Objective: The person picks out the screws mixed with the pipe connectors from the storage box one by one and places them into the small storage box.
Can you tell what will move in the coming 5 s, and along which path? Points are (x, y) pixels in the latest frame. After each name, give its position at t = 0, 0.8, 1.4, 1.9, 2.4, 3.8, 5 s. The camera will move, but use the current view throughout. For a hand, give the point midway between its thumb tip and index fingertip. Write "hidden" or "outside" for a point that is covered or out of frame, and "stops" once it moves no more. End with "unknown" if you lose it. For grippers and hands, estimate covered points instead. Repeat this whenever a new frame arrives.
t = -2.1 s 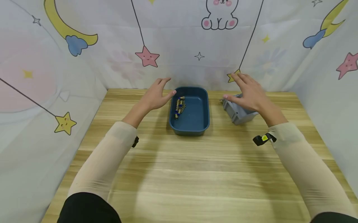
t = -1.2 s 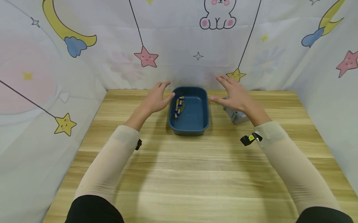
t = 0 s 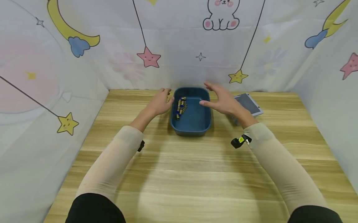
right hand: (199, 93) (193, 96) (189, 98) (188, 99) (186, 99) (181, 102) (182, 106)

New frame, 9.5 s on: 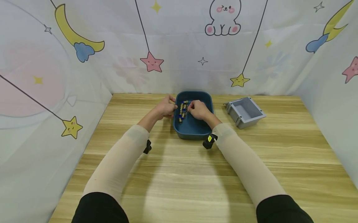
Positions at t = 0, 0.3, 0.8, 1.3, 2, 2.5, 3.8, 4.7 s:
small silver screw: (187, 114) (187, 113) (188, 112) (187, 111) (187, 107) (191, 103) (209, 95) (229, 92)
right hand: (185, 109) (186, 109) (186, 109) (185, 108) (185, 104) (189, 100) (207, 93) (226, 91)

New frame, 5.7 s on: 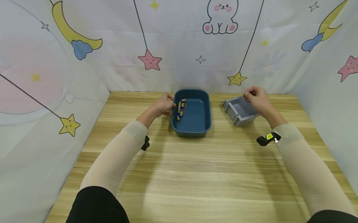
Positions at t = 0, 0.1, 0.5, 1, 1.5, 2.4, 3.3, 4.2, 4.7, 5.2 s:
small silver screw: (243, 97) (245, 97) (246, 98) (247, 99) (247, 99) (239, 108) stops
right hand: (240, 94) (242, 94) (244, 95) (244, 95) (243, 95) (232, 95) (214, 96) (201, 98) (196, 99) (192, 102)

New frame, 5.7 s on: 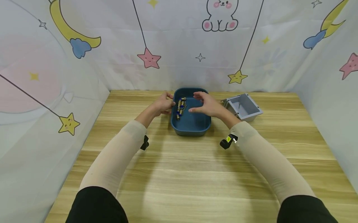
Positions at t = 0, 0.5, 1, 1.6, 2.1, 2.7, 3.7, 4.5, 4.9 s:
right hand: (188, 102) (186, 102) (182, 99) (181, 99) (181, 100) (181, 103) (182, 107) stops

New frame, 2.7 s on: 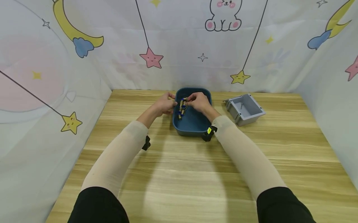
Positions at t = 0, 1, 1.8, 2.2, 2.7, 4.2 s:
right hand: (183, 103) (184, 107) (184, 109) (184, 109) (184, 111) (184, 107)

